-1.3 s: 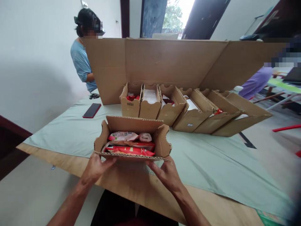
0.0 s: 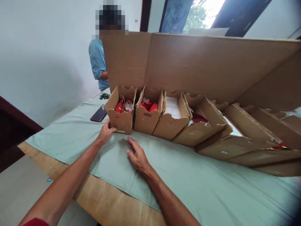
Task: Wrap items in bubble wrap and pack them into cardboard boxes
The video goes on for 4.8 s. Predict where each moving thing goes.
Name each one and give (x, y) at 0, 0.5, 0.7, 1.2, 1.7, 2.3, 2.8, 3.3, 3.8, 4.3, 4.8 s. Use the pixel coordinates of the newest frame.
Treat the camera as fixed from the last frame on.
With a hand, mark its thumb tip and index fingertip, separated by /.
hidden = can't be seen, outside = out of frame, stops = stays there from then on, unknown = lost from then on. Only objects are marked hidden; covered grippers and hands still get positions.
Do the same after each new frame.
bunch of bubble wrap pieces: hidden hidden hidden hidden hidden hidden hidden hidden hidden (280, 214) (184, 185)
left hand: (117, 129)/(116, 120) (119, 129)/(118, 120) (118, 128)/(117, 121) (118, 128)/(115, 123) (119, 157)/(116, 144) (186, 185)/(185, 171) (202, 192)/(202, 181) (202, 192)/(203, 182) (202, 190)/(204, 182) (245, 203)/(226, 172) (185, 187)/(181, 172)
right hand: (127, 150)/(126, 137) (127, 151)/(123, 139) (126, 151)/(122, 141) (125, 150)/(122, 141) (121, 195)/(122, 181) (245, 216)/(236, 198) outside/(259, 217) outside outside outside outside/(294, 147)

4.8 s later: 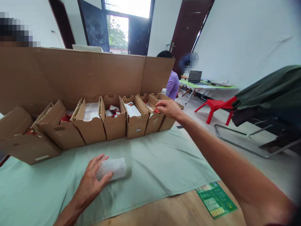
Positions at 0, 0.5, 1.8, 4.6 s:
bunch of bubble wrap pieces: (112, 169) (102, 163) (123, 181) (96, 182)
left hand: (110, 170)/(110, 160) (100, 168)/(104, 167) (115, 180)/(115, 163) unknown
right hand: (158, 109)/(155, 109) (154, 106)/(153, 105) (126, 117)/(128, 115) (100, 160)/(99, 161)

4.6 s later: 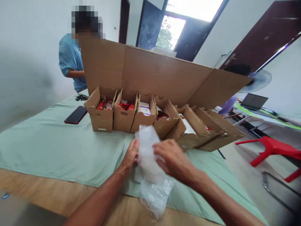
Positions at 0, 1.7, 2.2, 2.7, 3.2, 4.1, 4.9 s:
bunch of bubble wrap pieces: (153, 173) (161, 176) (162, 168) (157, 171) (162, 183) (149, 185) (25, 132)
right hand: (158, 156)/(155, 156) (142, 125)/(139, 127) (104, 111)/(102, 113) (103, 111)/(102, 112) (152, 118)/(150, 112) (159, 200)/(162, 193) (82, 133)/(84, 131)

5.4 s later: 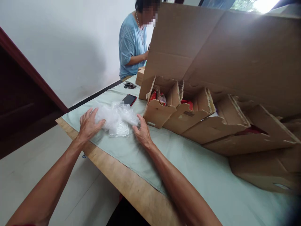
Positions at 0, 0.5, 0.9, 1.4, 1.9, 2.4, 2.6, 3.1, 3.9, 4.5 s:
cardboard box with white carton: (270, 160) (270, 160) (270, 160) (270, 160) (270, 160) outside outside stops
left hand: (103, 119)/(97, 109) (105, 126)/(98, 112) (126, 157)/(119, 140) (203, 196)/(203, 178) (202, 196)/(202, 179) (202, 195)/(202, 180) (201, 196)/(202, 180) (203, 198)/(201, 179) (192, 211)/(189, 195) (233, 224)/(225, 197)
right hand: (135, 126)/(136, 116) (137, 137)/(133, 128) (190, 202)/(181, 193) outside outside outside outside outside outside outside

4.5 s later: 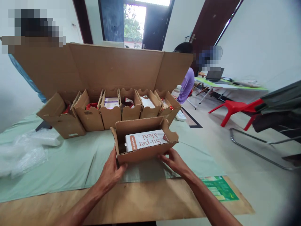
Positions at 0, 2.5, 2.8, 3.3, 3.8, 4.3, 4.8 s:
cardboard box with Super Meal carton: (144, 142) (124, 126) stops
bubble wrap sheet: hidden (42, 140) (98, 174) (99, 175) (101, 176) (94, 189) (95, 195)
left hand: (125, 161)/(124, 149) (35, 153)/(35, 150) (90, 182)/(94, 179) (84, 178)/(83, 166) (84, 179)/(88, 166) (74, 163)/(75, 158) (108, 180)/(104, 185)

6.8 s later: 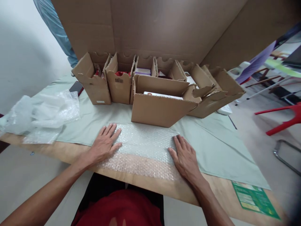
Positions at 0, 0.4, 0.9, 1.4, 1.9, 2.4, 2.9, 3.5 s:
left hand: (120, 142)/(120, 129) (140, 144)/(140, 130) (112, 150)/(113, 135) (112, 173)/(119, 152) (111, 170)/(119, 155) (117, 155)/(121, 157) (116, 153)/(114, 157) (110, 136)/(104, 139)
right hand: (170, 146)/(173, 137) (152, 140)/(153, 130) (185, 165)/(186, 153) (187, 177)/(182, 175) (179, 177)/(172, 175) (164, 190)/(163, 169) (179, 173)/(179, 177) (181, 155)/(180, 157)

